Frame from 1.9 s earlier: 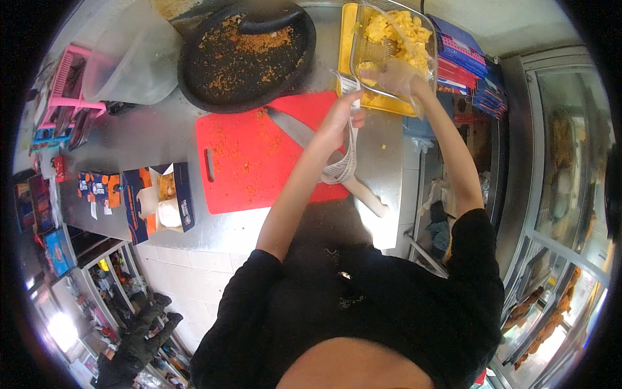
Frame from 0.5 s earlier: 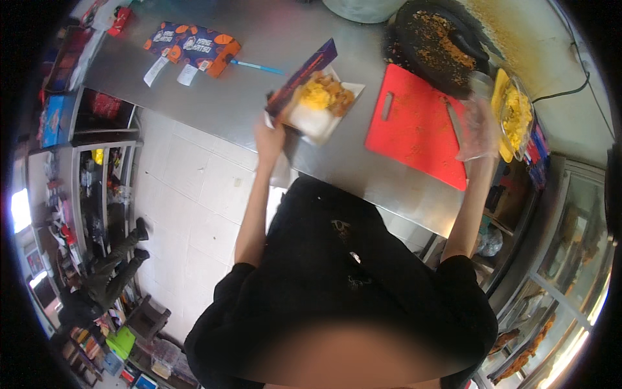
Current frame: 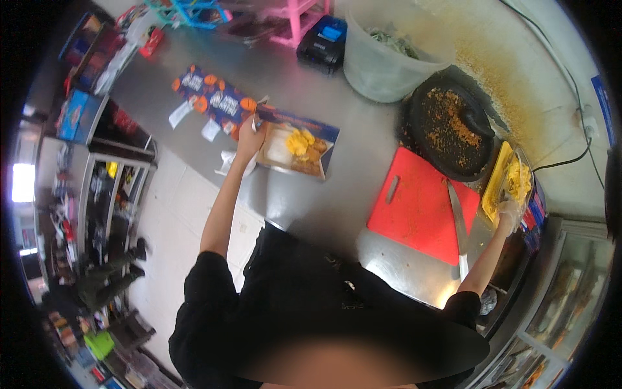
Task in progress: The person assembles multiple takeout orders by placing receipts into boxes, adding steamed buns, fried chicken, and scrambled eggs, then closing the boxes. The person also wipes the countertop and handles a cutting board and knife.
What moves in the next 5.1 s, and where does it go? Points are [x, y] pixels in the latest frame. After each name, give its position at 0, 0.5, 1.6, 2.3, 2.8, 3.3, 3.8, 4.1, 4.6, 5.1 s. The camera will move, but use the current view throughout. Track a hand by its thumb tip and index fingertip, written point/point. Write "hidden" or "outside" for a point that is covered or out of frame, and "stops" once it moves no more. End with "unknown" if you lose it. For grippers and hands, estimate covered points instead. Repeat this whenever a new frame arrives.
bunch of long paper receipts: [243, 148] [201, 67] [219, 103] [218, 111] [147, 135] [197, 117] [255, 171] [256, 156] [207, 153] [194, 138]
navy and orange takeout box: [295, 148] [306, 138] [306, 138] [306, 138] [306, 138] [306, 138] [320, 138] [314, 136] [299, 141] [299, 141]
short paper receipt: hidden hidden hidden hidden hidden hidden [263, 154] [260, 159] [257, 166] [257, 166]
blue pen: [282, 117] [282, 117] [282, 117] [282, 117] [282, 117] [282, 117] [282, 117] [282, 117] [281, 103] [280, 83]
portion of scrambled egg: [299, 142] [308, 133] [308, 133] [308, 133] [308, 133] [316, 135] [323, 136] [319, 134] [314, 135] [309, 137]
small brown sauce packet: hidden hidden hidden hidden hidden [277, 117] [299, 139] [298, 134] [276, 138] [276, 138]
left hand: [267, 121]/[266, 111] [202, 47]/[228, 43] [216, 110]/[230, 111] [217, 105]/[227, 95] [146, 118]/[161, 118] [202, 113]/[210, 114] [265, 167]/[270, 151] [273, 165]/[264, 142] [209, 138]/[224, 139] [199, 140]/[210, 131]
right hand: [505, 198]/[508, 195] [433, 40]/[435, 38] [293, 127]/[286, 117] [261, 43]/[258, 37] [280, 32]/[283, 29] [278, 125]/[283, 115] [305, 168]/[309, 161] [299, 165]/[306, 155] [280, 107]/[281, 103] [291, 75]/[295, 71]

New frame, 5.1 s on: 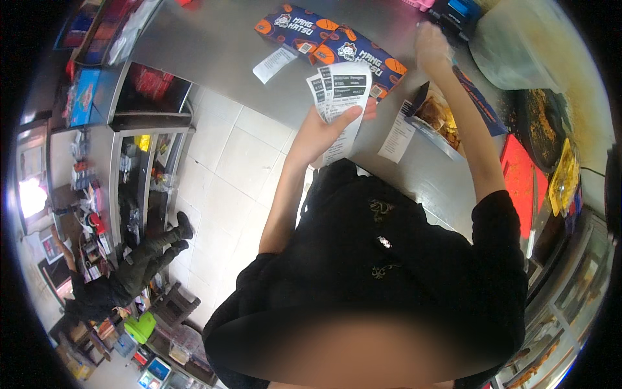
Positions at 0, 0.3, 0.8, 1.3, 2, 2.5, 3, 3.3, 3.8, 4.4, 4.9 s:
bunch of long paper receipts: [343, 102] [374, 105] [321, 172] [318, 167] [431, 71] [409, 115] [403, 118] [402, 143] [407, 137] [407, 139] [422, 147]
short paper receipt: [398, 132] [398, 132] [398, 132] [398, 132] [398, 132] [398, 132] [398, 132] hidden hidden hidden [420, 119]
blue pen: [469, 62] [490, 57] [412, 162] [423, 172] [476, 171] stops
left hand: [360, 107]/[366, 95] [375, 119]/[380, 111] [355, 176]/[376, 162] [357, 176]/[379, 161] [455, 92]/[438, 60] [403, 115]/[424, 101] [401, 124]/[405, 108] [421, 126]/[413, 122] [427, 122]/[420, 119] [425, 123]/[420, 116] [409, 151]/[420, 138]
right hand: [420, 39]/[423, 34] [475, 34]/[469, 29] [418, 156]/[415, 155] [422, 169]/[420, 171] [476, 111]/[497, 116] [467, 147]/[475, 128] [443, 142]/[433, 99] [438, 124]/[439, 82] [438, 116]/[441, 82] [436, 120]/[441, 83] [442, 116]/[444, 77]

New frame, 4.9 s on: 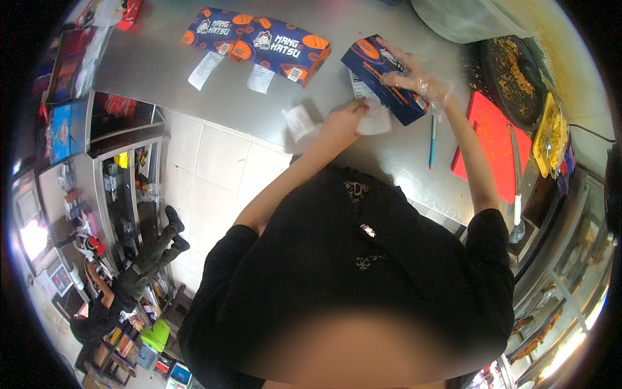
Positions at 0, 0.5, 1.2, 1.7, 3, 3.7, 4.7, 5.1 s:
bunch of long paper receipts: [369, 120] [232, 48] [164, 37] [160, 74] [186, 87] [179, 86] [202, 86] [196, 81]
navy and orange takeout box: [385, 78] [349, 85] [243, 33] [229, 27] [229, 27] [229, 27] [241, 14] [222, 22]
navy and orange takeout box: [284, 50] [283, 47] [198, 23] [194, 18] [198, 25] [184, 19] [172, 22] [172, 22]
navy and orange takeout box: [216, 31] [206, 34] [151, 43] [143, 43] [138, 35] stops
short paper receipt: [362, 90] [313, 110] [219, 64] [216, 62] [216, 62] [216, 62] [219, 42] [205, 47]
short paper receipt: [260, 78] [260, 79] [189, 52] [187, 51] [192, 49] [175, 50] [160, 56] [160, 56]
short paper receipt: [205, 70] [195, 78] [148, 78] [150, 71] [134, 63] stops
left hand: [355, 126]/[365, 110] [244, 61]/[229, 35] [170, 40]/[156, 35] [165, 87]/[156, 67] [196, 83]/[202, 58] [177, 94]/[179, 71] [213, 85]/[224, 63] [202, 85]/[213, 61]
right hand: [381, 83]/[380, 40] [344, 107]/[338, 60] [248, 48]/[232, 16] [155, 47]/[146, 28] [203, 36]/[197, 9] [174, 24]/[180, 3] [239, 16]/outside [220, 29]/outside

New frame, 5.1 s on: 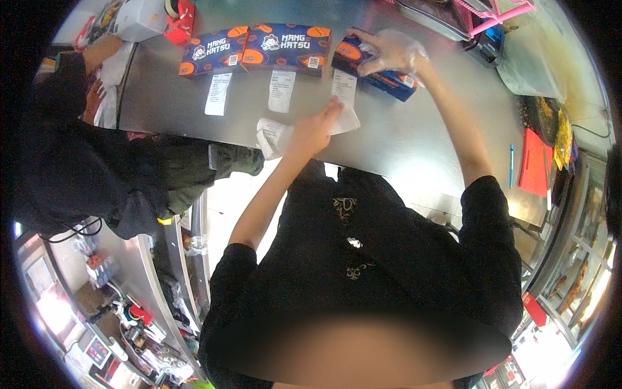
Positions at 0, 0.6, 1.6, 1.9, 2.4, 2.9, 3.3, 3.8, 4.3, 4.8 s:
bunch of long paper receipts: [316, 126] [308, 104] [539, 237] [556, 231] [557, 240] [551, 245] [542, 245] [535, 238] [527, 261] [478, 325]
short paper receipt: [343, 89] hidden [354, 99] [354, 99] hidden hidden hidden hidden hidden hidden
red cooler with white lid: hidden hidden [429, 347] [429, 347] [429, 347] [429, 347] [430, 347] [414, 345] [421, 345] [437, 346]
left hand: [323, 131]/[341, 106] [314, 76]/[352, 68] [556, 235]/[553, 233] [569, 232]/[566, 229] [564, 244]/[561, 241] [555, 249]/[550, 251] [542, 250]/[538, 249] [533, 242]/[529, 240] [524, 265]/[521, 262] [477, 343]/[478, 338]
right hand: [367, 73]/[353, 34] [373, 102]/[382, 83] [521, 264]/[518, 261] [544, 255]/[544, 252] [547, 250]/[544, 249] [536, 262]/[532, 259] [448, 341]/[440, 347] [433, 335]/[429, 342] [440, 332]/[435, 337] [450, 327]/[445, 331]

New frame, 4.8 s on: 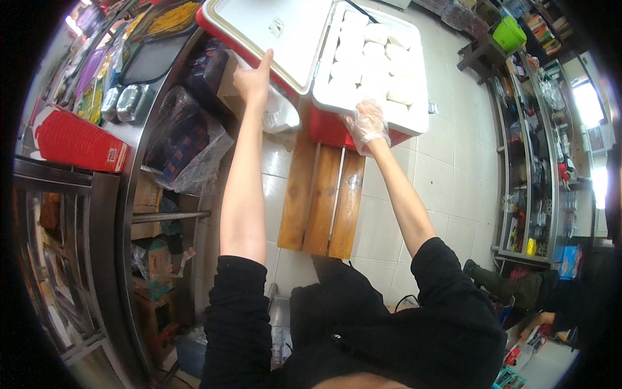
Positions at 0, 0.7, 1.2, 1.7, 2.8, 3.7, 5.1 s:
bunch of long paper receipts: [272, 105] [246, 135] [235, 145] [233, 147] [219, 129] [164, 244] outside
red cooler with white lid: [369, 76] [368, 83] [370, 83] [368, 84] [360, 85] [354, 93] [354, 93]
white wrapped buns: hidden hidden hidden hidden [395, 113] [395, 98] [329, 172]
left hand: [276, 51]/[255, 57] [250, 79]/[235, 81] [241, 89]/[229, 88] [244, 95]/[230, 94] [226, 85]/[216, 85] [140, 227]/[143, 201] outside
right hand: [347, 117]/[356, 110] [345, 131]/[351, 123] [346, 134]/[350, 121] [413, 94]/[426, 109] [414, 107]/[424, 120] [386, 103]/[381, 92] [345, 158]/[321, 156]

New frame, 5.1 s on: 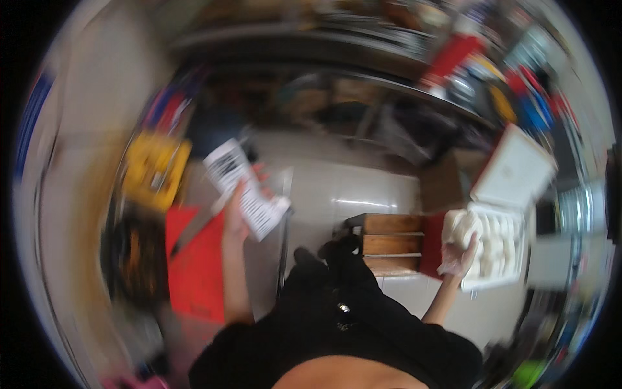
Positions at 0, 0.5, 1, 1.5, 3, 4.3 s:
bunch of long paper receipts: [246, 188] [163, 289] [160, 291] [187, 338] [196, 349] outside
white wrapped buns: [461, 230] [241, 243] stops
blue and pink takeout box: hidden hidden hidden [144, 115] [180, 346] [225, 382]
blue and pink takeout box: hidden hidden hidden [147, 113] [183, 337] [207, 382]
left hand: [241, 178]/[258, 167] [158, 279]/[161, 264] [156, 284]/[154, 273] [176, 330]/[176, 327] [209, 349]/[200, 348] [226, 386]/[222, 386]
right hand: [472, 235]/[462, 224] [244, 238]/[249, 224] [225, 165]/[233, 160] [160, 114]/[157, 113] [180, 335]/[182, 333] [225, 374]/[203, 371]

